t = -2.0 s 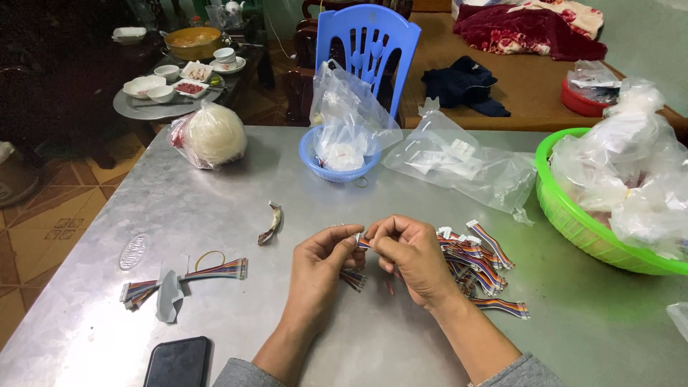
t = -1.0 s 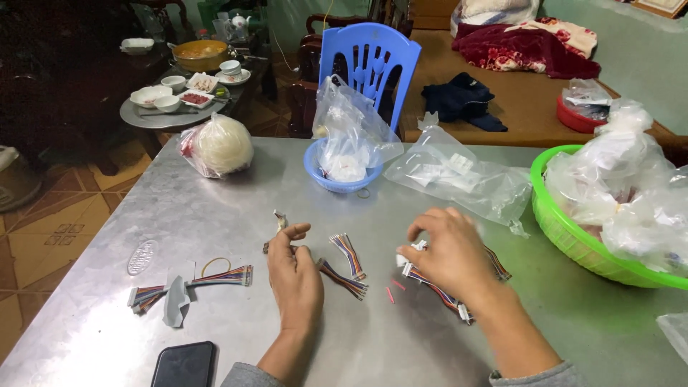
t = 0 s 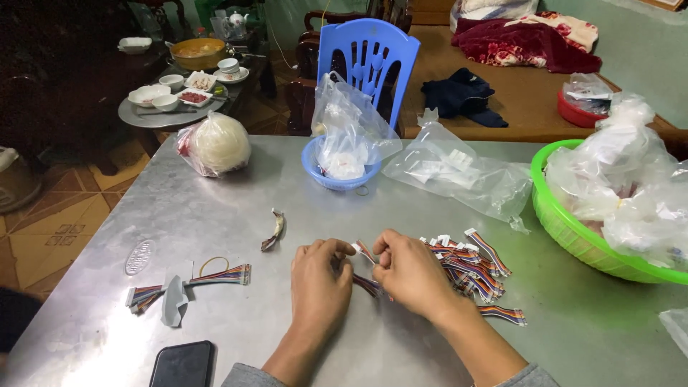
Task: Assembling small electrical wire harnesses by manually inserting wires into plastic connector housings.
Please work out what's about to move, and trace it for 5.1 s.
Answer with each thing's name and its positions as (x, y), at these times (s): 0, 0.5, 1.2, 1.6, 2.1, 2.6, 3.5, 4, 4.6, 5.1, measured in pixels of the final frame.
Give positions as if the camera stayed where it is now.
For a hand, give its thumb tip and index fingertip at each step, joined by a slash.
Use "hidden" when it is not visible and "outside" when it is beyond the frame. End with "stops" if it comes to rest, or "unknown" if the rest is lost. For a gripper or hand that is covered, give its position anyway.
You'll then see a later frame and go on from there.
multicolored wire harness: (367, 254) (378, 225) (378, 236) (382, 240) (370, 232) (378, 232) (388, 238) stops
left hand: (343, 267)/(354, 253) (365, 245)/(373, 254) (374, 255)/(371, 267) (372, 258)/(375, 268) (365, 247)/(371, 248) (372, 252)/(378, 257) (350, 252)/(353, 248) (355, 241)/(358, 238) (353, 244)/(354, 229) (353, 238)/(361, 238)
right hand: (383, 269)/(378, 259) (370, 239)/(374, 245) (368, 240)/(372, 237) (398, 208)/(390, 221) (369, 237)/(377, 245) (373, 232)/(373, 235) (377, 240)/(384, 242) (374, 241)/(389, 245) (375, 246)/(382, 247) (376, 244)/(376, 245)

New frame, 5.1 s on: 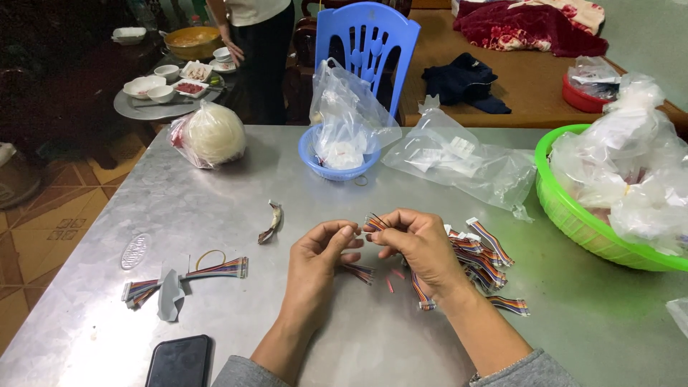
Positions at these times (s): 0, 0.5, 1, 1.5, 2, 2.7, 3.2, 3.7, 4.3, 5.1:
multicolored wire harness: (382, 228) (377, 231) (378, 232) (380, 247) (379, 235) stops
left hand: (349, 229)/(358, 229) (350, 235)/(356, 217) (351, 236)/(358, 216) (355, 239)/(359, 226) (354, 233)/(357, 235) (357, 243)/(363, 223) (356, 241)/(362, 225) (358, 234)/(362, 235) (357, 241)/(366, 224) (359, 242)/(366, 224)
right hand: (373, 235)/(373, 236) (371, 238)/(365, 237) (369, 240)/(367, 240) (361, 245)/(367, 250) (365, 234)/(367, 238) (372, 242)/(374, 241) (364, 242)/(372, 243) (367, 236)/(377, 238) (375, 239)/(379, 239) (374, 235)/(381, 239)

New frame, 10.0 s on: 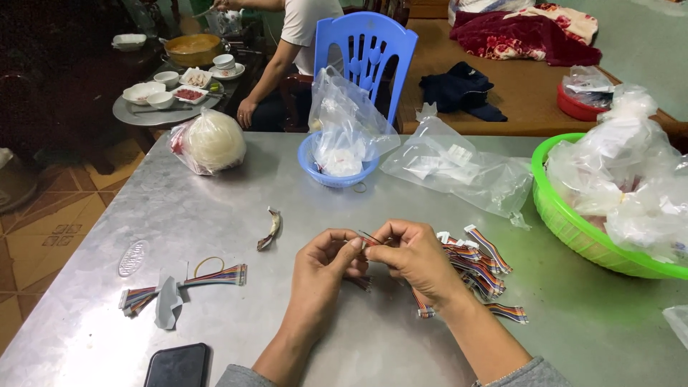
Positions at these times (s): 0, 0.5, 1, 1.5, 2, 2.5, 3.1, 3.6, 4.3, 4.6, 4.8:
right hand: (365, 252)/(374, 253) (375, 243)/(377, 246) (371, 248)/(379, 252) (368, 249)/(376, 252) (373, 241)/(376, 245) (373, 244)/(381, 248) (373, 243)/(379, 248) (370, 245)/(377, 247) (378, 246)/(385, 250) (376, 251)/(384, 251) (373, 243)/(380, 249)

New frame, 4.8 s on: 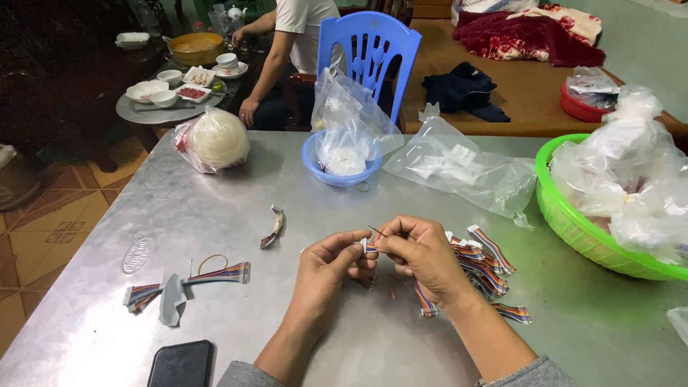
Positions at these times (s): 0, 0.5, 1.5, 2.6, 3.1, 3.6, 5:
multicolored wire harness: (375, 248) (375, 247) (373, 248) (390, 250) (438, 279) (456, 303) hidden
multicolored wire harness: (365, 283) (365, 283) (365, 283) (365, 283) (356, 254) (356, 255) (366, 229)
small white connector housing: (363, 245) (364, 246) (361, 246) (368, 241) (396, 253) hidden hidden
left hand: (361, 244)/(370, 235) (365, 245)/(366, 242) (358, 245)/(369, 237) (352, 245)/(358, 225) (337, 270)/(352, 255) (334, 269)/(352, 250) (367, 249)/(350, 219)
right hand: (376, 242)/(383, 248) (367, 248)/(375, 251) (379, 247)/(384, 252) (371, 245)/(379, 250) (410, 270)/(410, 256) (399, 264)/(400, 259) (367, 239)/(367, 251)

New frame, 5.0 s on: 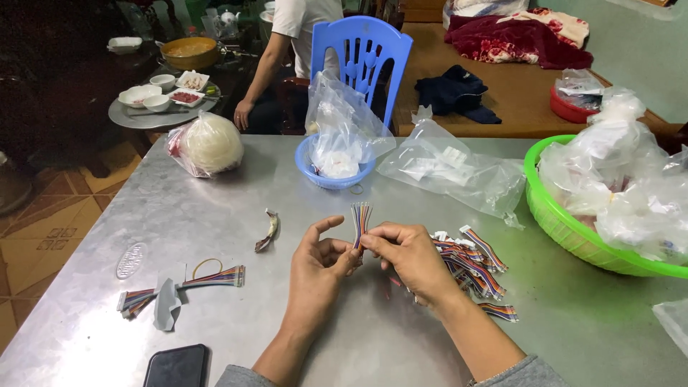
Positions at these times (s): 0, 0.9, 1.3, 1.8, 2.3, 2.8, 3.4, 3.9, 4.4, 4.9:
multicolored wire harness: (359, 229) (358, 230) (367, 232) (372, 234) (361, 231) (388, 228) (382, 230) (378, 234) (376, 237) (375, 239)
small white connector housing: hidden hidden hidden hidden hidden (351, 262) (352, 244) (342, 237) (347, 236) (350, 238)
left hand: (360, 249)/(343, 220) (360, 250)/(344, 220) (367, 255)/(350, 221) (371, 257)/(356, 223) (359, 247)/(344, 216) (347, 267)/(353, 245) (352, 248)/(354, 249) (346, 240)/(345, 230) (346, 242)/(350, 226) (347, 244)/(352, 227)
right hand: (361, 239)/(361, 251) (358, 243)/(361, 251) (356, 247)/(365, 256) (361, 240)/(371, 247) (362, 236)/(365, 243) (377, 221)/(378, 222) (369, 237)/(378, 242) (365, 242)/(364, 242) (363, 245)/(363, 247) (361, 244)/(363, 249)

